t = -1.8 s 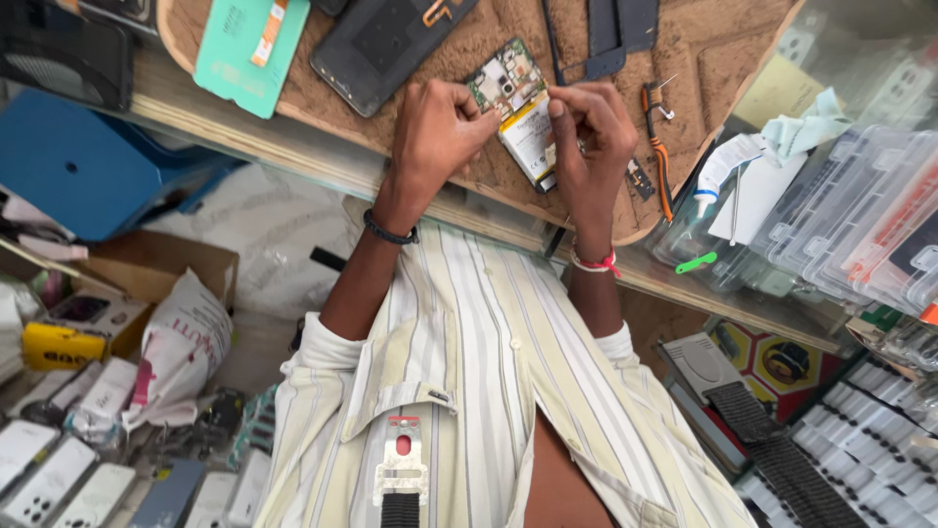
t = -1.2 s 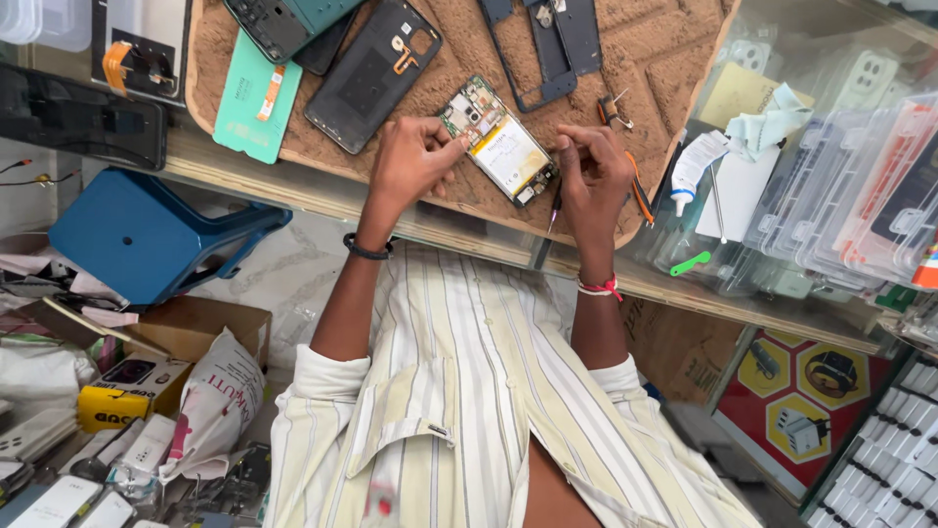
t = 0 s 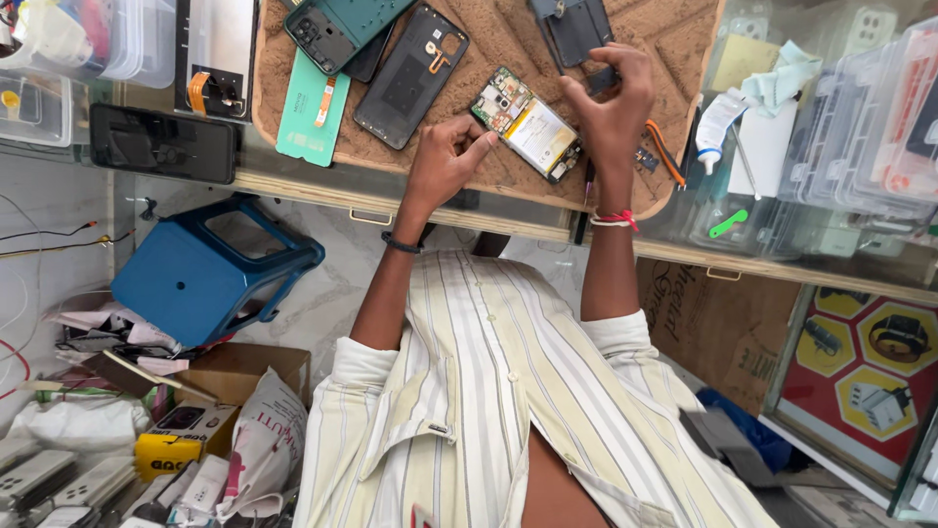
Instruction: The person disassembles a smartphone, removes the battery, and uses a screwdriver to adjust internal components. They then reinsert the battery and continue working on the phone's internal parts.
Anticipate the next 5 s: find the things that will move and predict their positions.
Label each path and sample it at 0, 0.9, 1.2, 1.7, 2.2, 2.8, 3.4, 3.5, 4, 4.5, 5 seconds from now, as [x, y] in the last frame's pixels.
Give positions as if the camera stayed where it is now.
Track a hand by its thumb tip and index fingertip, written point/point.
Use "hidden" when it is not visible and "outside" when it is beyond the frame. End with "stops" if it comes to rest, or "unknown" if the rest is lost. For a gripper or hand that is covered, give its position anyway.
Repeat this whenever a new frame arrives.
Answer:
opened smartphone with white battery: [526, 125] [519, 127] [514, 127] [506, 124] [529, 124] stops
blue-edged phone midframe: [576, 32] [592, 57] [587, 56] [538, 76] [504, 98] [505, 106] [511, 107] [514, 107] [555, 115] [568, 122] [573, 109]
left hand: [494, 135]/[483, 148] [490, 142]/[479, 152] [488, 142]/[477, 152] [488, 140]/[478, 150] [477, 98]/[473, 91] [487, 87]/[474, 64] [477, 87]/[476, 73] [474, 87]/[476, 74] [481, 83]/[484, 68] [494, 82]/[492, 66] [458, 79]/[459, 71]
right hand: [569, 83]/[596, 60] [634, 94]/[600, 76] [645, 100]/[593, 86] [607, 125]/[550, 120] [561, 167]/[528, 148] [540, 183]/[522, 163] [551, 185]/[518, 178] [552, 188]/[519, 182] [552, 193]/[523, 183] [541, 191]/[516, 182] [543, 189]/[541, 178]

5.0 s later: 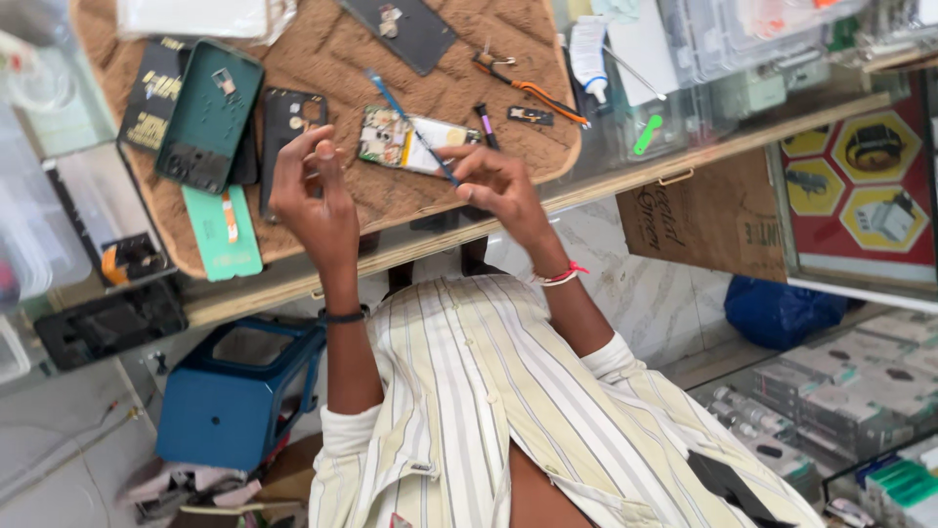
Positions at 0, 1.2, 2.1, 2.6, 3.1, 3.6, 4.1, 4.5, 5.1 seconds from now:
opened smartphone with white battery: [419, 144] [414, 137] [417, 141] [411, 137] [415, 133] [414, 129] [412, 126] stops
flat black slotted phone stand: hidden hidden hidden hidden hidden outside [594, 68] [640, 47] [656, 39]
left hand: [326, 142]/[327, 133] [355, 156]/[349, 140] [366, 153]/[359, 139] [367, 167]/[353, 139] [376, 157]/[356, 139] [376, 154]/[355, 132] [375, 148]/[354, 127] [381, 149]/[352, 128] [368, 141]/[356, 129]
right hand: [463, 194]/[458, 184] [454, 176]/[473, 161] [456, 177]/[459, 155] [443, 179]/[448, 149] [534, 58]/[543, 49] outside [598, 83]/[603, 59] [663, 72]/[651, 36] [432, 161]/[439, 114]

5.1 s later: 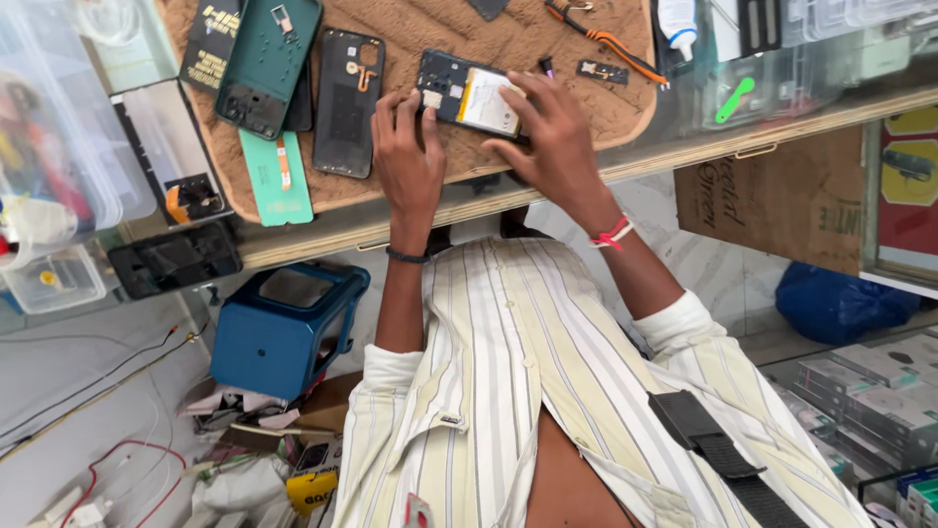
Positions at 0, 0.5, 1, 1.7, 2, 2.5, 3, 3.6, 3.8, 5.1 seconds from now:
opened smartphone with white battery: [475, 95] [476, 93] [477, 86] [468, 106] [465, 108] [456, 106] [491, 117] [501, 113] [503, 117] [478, 138]
blue-edged phone midframe: [475, 95] [476, 93] [477, 86] [467, 108] [465, 108] [456, 106] [491, 117] [503, 108] [505, 112] [478, 134]
left hand: [430, 112]/[418, 97] [434, 117]/[427, 83] [425, 90]/[443, 70] [438, 98]/[440, 77] [433, 96]/[435, 88] [432, 100]/[428, 84] [454, 110]/[462, 94] [453, 116]/[474, 91] [462, 115]/[476, 90] [433, 151]/[460, 122]
right hand: [495, 141]/[509, 91] [488, 128]/[483, 92] [509, 123]/[485, 90] [514, 126]/[489, 98] [506, 125]/[483, 95] [501, 127]/[486, 94] [519, 129]/[517, 106] [531, 117]/[537, 86] [531, 116]/[536, 91] [508, 136]/[505, 121]

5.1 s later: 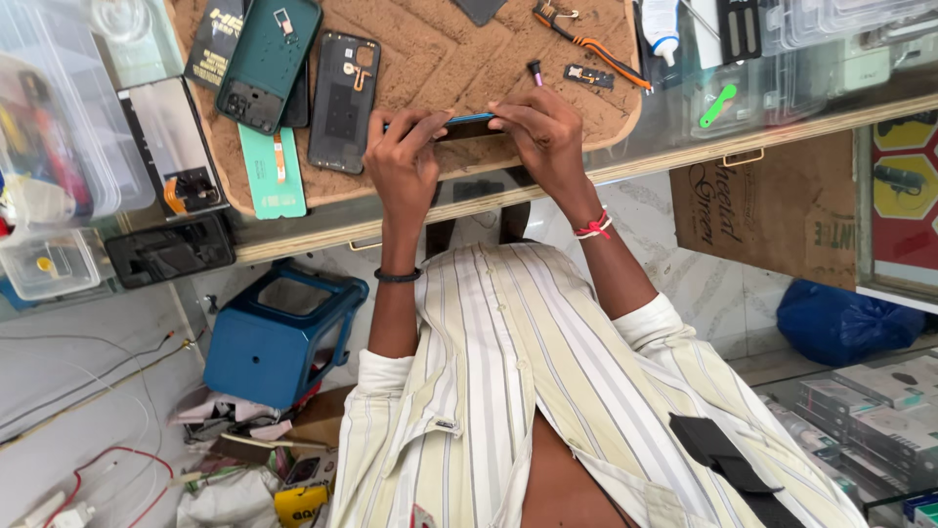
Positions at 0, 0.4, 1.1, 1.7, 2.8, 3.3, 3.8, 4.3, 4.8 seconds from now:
opened smartphone with white battery: [469, 125] [453, 125] [459, 118] [480, 116] [452, 130] [455, 130] [443, 125] [472, 112] [488, 103]
blue-edged phone midframe: [469, 120] [453, 122] [459, 117] [480, 113] [452, 129] [454, 128] [443, 125] [472, 112] [488, 101]
left hand: [426, 138]/[450, 108] [467, 126]/[476, 107] [459, 124]/[478, 103] [468, 123]/[464, 99] [434, 127]/[431, 117] [428, 129]/[426, 124] [402, 124]/[409, 118] [449, 119]/[457, 98] [456, 117]/[474, 91]
right hand: [498, 122]/[494, 106] [499, 124]/[497, 103] [505, 113]/[508, 91] [485, 124]/[492, 92] [464, 137]/[463, 112] [469, 135]/[472, 105] [473, 128]/[475, 102] [480, 122]/[482, 101] [493, 111]/[498, 81]

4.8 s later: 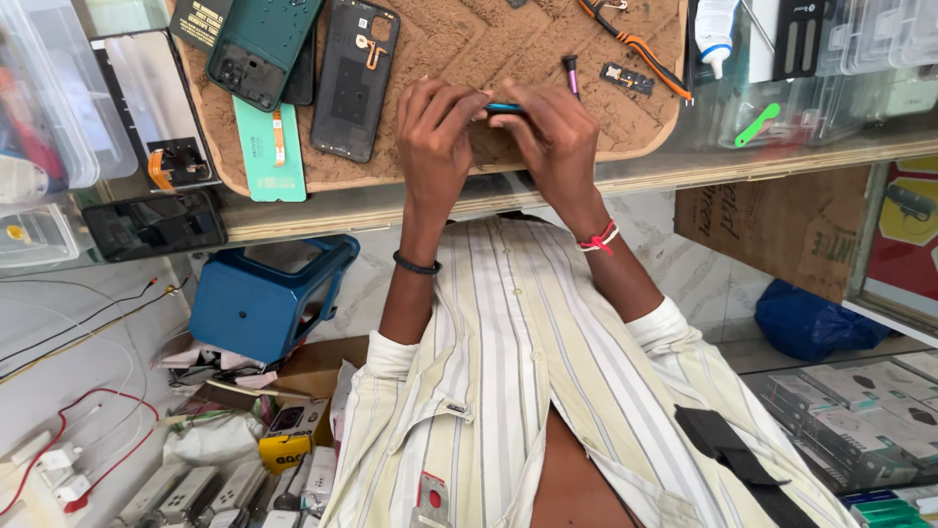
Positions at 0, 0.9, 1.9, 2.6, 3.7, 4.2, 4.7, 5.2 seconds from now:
opened smartphone with white battery: [500, 109] [505, 99] [524, 99] [511, 100] [481, 123] [474, 122] [489, 121] [506, 121]
blue-edged phone midframe: [500, 107] [505, 98] [525, 91] [512, 91] [481, 119] [474, 118] [489, 121] [506, 119]
left hand: [463, 117]/[486, 94] [467, 113]/[495, 89] [473, 106]/[500, 75] [460, 105]/[463, 91] [467, 122]/[461, 98] [453, 112]/[454, 98] [446, 111]/[444, 103] [477, 124]/[490, 113]
right hand: [505, 118]/[513, 87] [517, 107]/[521, 87] [540, 99]/[549, 64] [532, 116]/[543, 79] [521, 127]/[507, 112] [496, 133]/[500, 113] [549, 127]/[541, 113] [523, 131]/[527, 115]

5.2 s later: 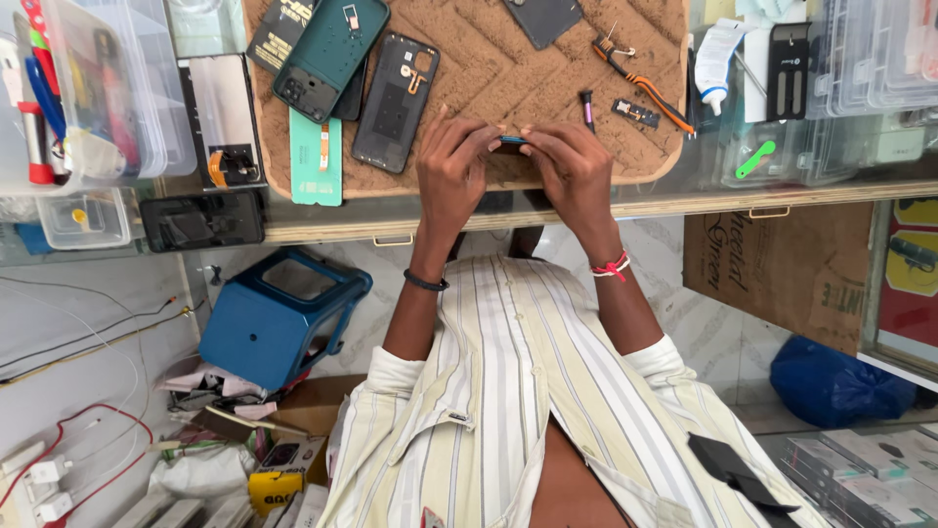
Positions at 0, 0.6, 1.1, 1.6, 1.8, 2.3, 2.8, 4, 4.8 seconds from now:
opened smartphone with white battery: [511, 141] [524, 145] [524, 145] [496, 119] [488, 127] [493, 144] [505, 174] [513, 233] [481, 207]
blue-edged phone midframe: [511, 139] [524, 142] [524, 145] [496, 119] [488, 127] [493, 144] [505, 174] [504, 257] [483, 223]
left hand: [486, 145]/[498, 134] [479, 148]/[495, 130] [482, 140]/[491, 112] [487, 151]/[473, 72] [480, 145]/[482, 75] [421, 125]/[532, 89] [442, 146]/[539, 113] [532, 294]/[517, 251] [416, 230]/[423, 206]
right hand: [526, 150]/[530, 136] [535, 151]/[547, 121] [540, 152]/[540, 140] [518, 181]/[529, 166] [519, 187]/[529, 172] [512, 249]/[509, 218] [525, 232]/[511, 210] [519, 204]/[519, 180] [528, 211]/[529, 193]

